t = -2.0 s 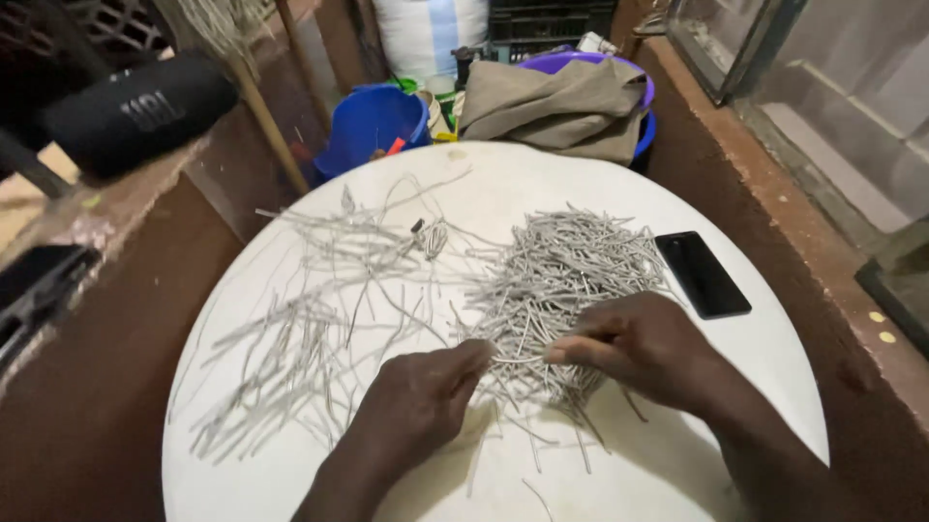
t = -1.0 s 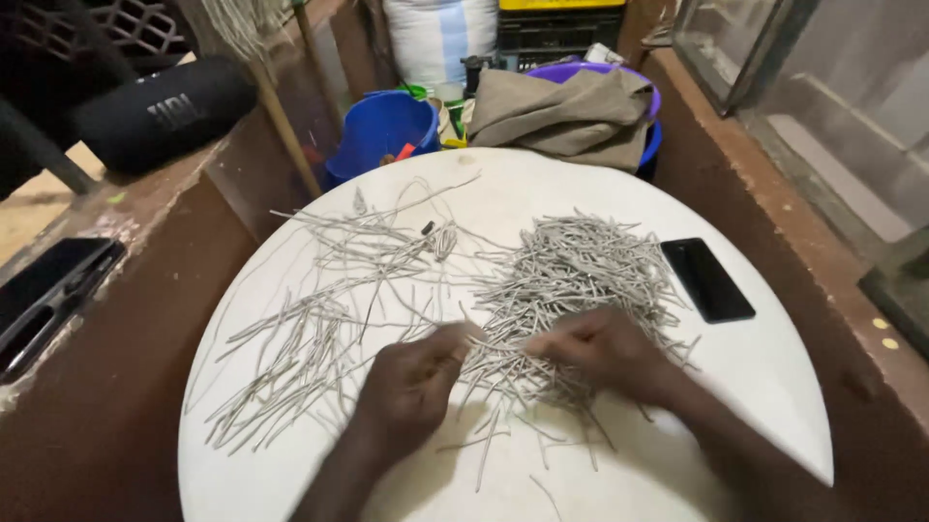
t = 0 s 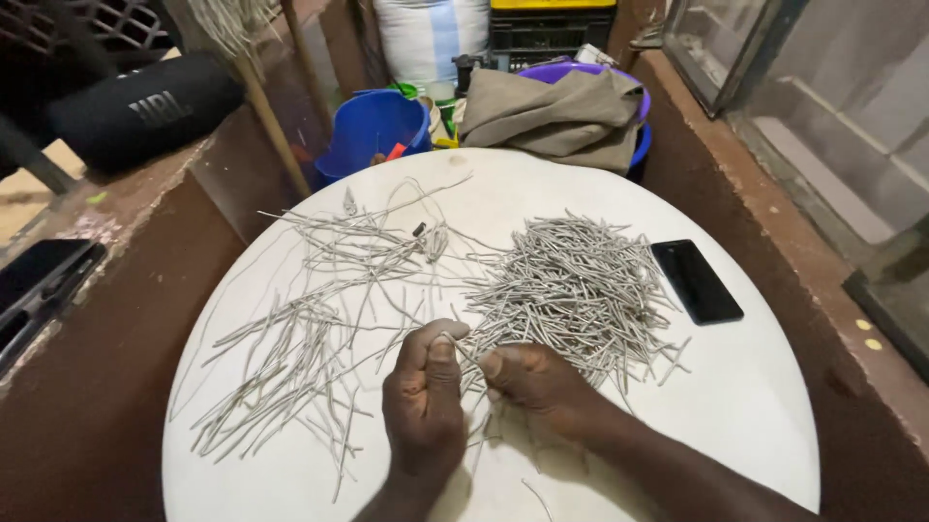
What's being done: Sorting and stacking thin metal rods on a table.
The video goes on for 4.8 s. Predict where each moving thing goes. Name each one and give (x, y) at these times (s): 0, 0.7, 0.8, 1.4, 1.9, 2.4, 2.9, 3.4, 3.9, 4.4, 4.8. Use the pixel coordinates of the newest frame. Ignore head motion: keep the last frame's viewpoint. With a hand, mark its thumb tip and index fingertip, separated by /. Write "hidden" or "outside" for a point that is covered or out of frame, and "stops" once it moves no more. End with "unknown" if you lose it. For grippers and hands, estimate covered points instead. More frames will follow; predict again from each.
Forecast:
short grey metal rod: (464, 352) (498, 356) (518, 367) (505, 323) (511, 333) (513, 342) (513, 369) (500, 363) (500, 370) (485, 347) hidden
left hand: (445, 346)/(468, 332) (461, 365)/(480, 351) (482, 383)/(491, 380) (457, 358)/(465, 331) (506, 355)/(502, 326) (501, 354)/(502, 360) (494, 394)/(498, 389) (488, 393)/(490, 389) (488, 389)/(491, 390) (476, 352)/(483, 378) (500, 350)/(493, 304)
right hand: (485, 358)/(505, 394) (522, 352)/(547, 366) (550, 353)/(566, 348) (558, 301)/(550, 303) (535, 345)/(515, 334) (529, 331)/(511, 336) (519, 361)/(529, 372) (505, 360)/(508, 367) (507, 360)/(507, 370) (518, 333)/(521, 348) (538, 294)/(540, 284)

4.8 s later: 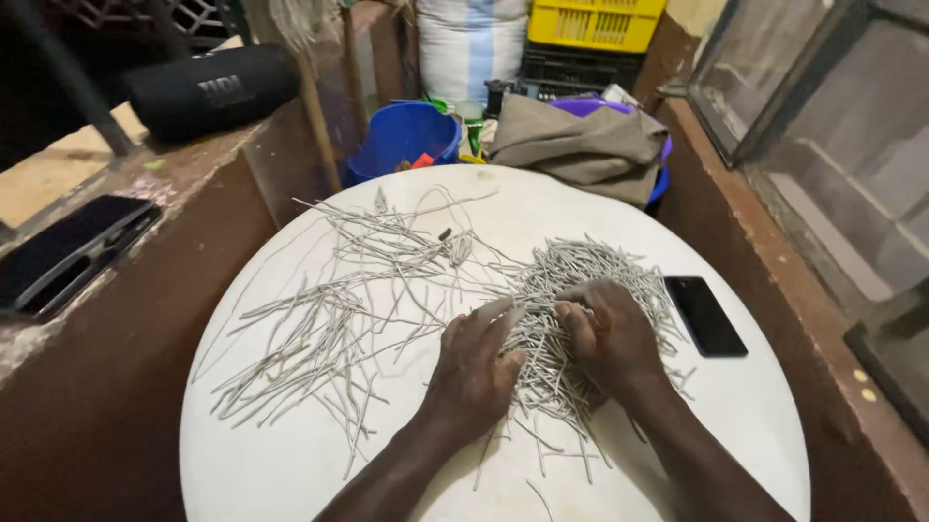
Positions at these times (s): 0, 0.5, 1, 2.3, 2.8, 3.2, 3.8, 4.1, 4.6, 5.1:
long bent grey metal wire: hidden hidden hidden (500, 339) (487, 322) (494, 299) (479, 177) (485, 143) (527, 79) outside
long kinked pale metal wire: hidden hidden hidden hidden (245, 340) (279, 289) (291, 274) (292, 275) (293, 298) (294, 322)
left hand: (520, 355)/(518, 311) (460, 324)/(469, 313) (443, 321)/(452, 311) (478, 349)/(471, 321) (401, 329)/(409, 274) (360, 325)/(358, 300) (406, 308)/(388, 273) (424, 312)/(407, 285) (391, 297)/(383, 295) (428, 306)/(411, 264)
right hand: (560, 308)/(561, 299) (498, 283)/(507, 268) (454, 292)/(456, 287) (530, 341)/(534, 340) (571, 330)/(570, 327) (595, 309)/(588, 311) (624, 293)/(614, 288) (630, 287)/(620, 290) (646, 281)/(628, 284) (679, 268)/(656, 275)

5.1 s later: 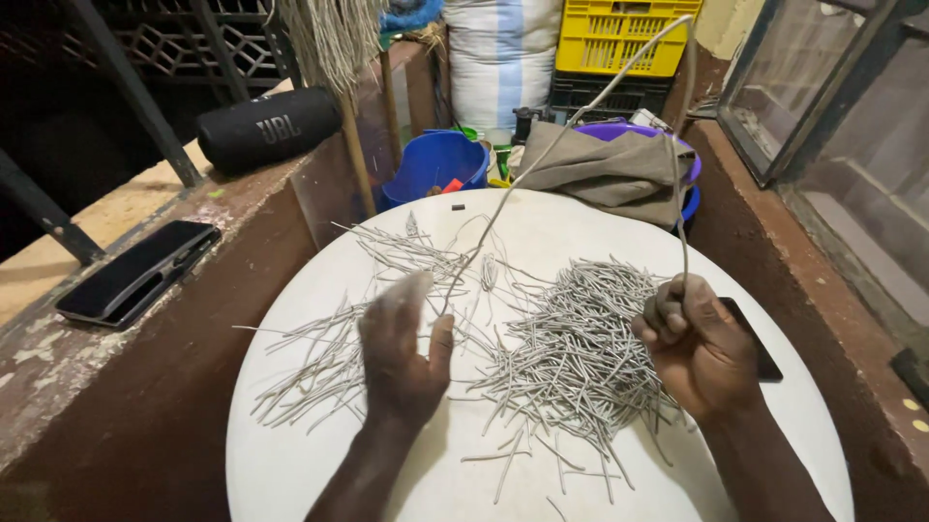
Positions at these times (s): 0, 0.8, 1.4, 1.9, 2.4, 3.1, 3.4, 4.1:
long bent grey metal wire: (679, 23) (670, 274) (558, 360) (584, 332) (561, 361) (591, 343) (498, 400) (586, 351)
left hand: (448, 318)/(431, 277) (479, 353)/(488, 344) (445, 332)/(456, 324) (472, 333)/(473, 339) (458, 340)/(466, 327) (462, 348)/(469, 334) (430, 331)/(445, 320) (461, 351)/(468, 339)
right hand: (695, 283)/(672, 290) (692, 291)/(782, 255) (569, 356)/(579, 395) (595, 329)/(620, 378) (573, 370)/(565, 376) (588, 332)/(625, 366) (499, 384)/(535, 433) (579, 343)/(631, 388)

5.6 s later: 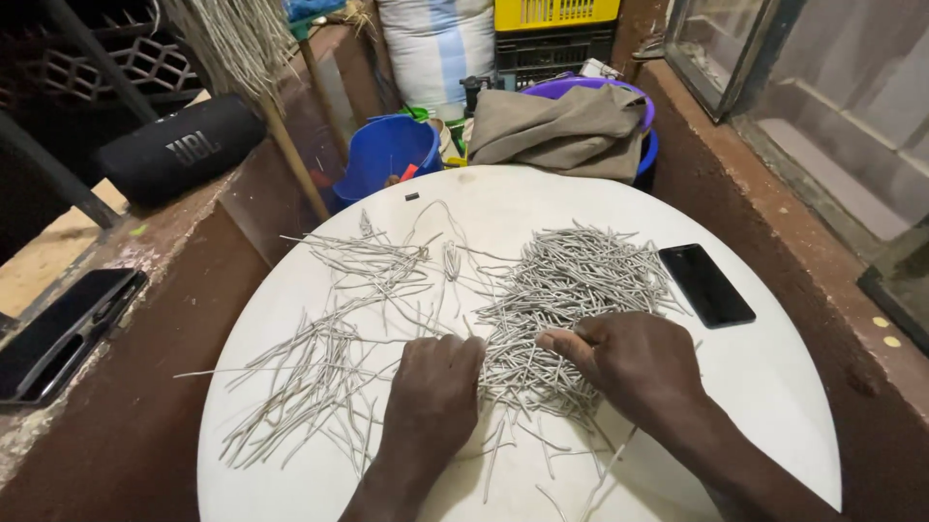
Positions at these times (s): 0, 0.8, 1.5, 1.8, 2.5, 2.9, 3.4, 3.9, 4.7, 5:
long bent grey metal wire: (549, 342) (531, 355) (534, 371) (539, 359) (521, 374) (517, 365) (525, 370) (482, 390) (521, 364) (530, 361)
left hand: (465, 363)/(477, 360) (467, 376)/(477, 348) (464, 386)/(480, 375) (456, 376)/(476, 395) (455, 375)/(462, 427) (451, 358)/(444, 400) (474, 379)/(433, 417) (409, 353)/(425, 409) (445, 365)/(436, 407) (454, 356)/(435, 392)
right hand: (539, 335)/(604, 377) (521, 351)/(577, 390) (519, 366)/(587, 399) (528, 352)/(600, 375) (509, 378)/(570, 406) (506, 363)/(547, 396) (514, 366)/(577, 396) (482, 380)/(528, 410) (511, 364)/(572, 397) (527, 355)/(578, 381)

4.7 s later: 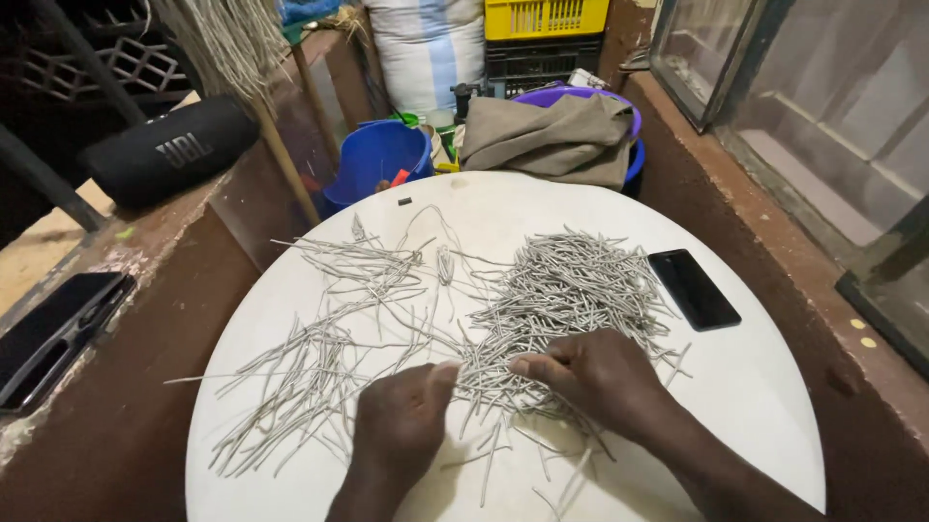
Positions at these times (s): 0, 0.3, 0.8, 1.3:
long bent grey metal wire: (518, 365) (527, 362) (554, 343) (534, 360)
left hand: (444, 367)/(434, 409) (451, 357)/(432, 395) (458, 354)/(473, 375) (489, 366)/(485, 347)
right hand: (509, 365)/(569, 397) (524, 356)/(574, 381) (552, 334)/(584, 365) (536, 361)/(533, 356)

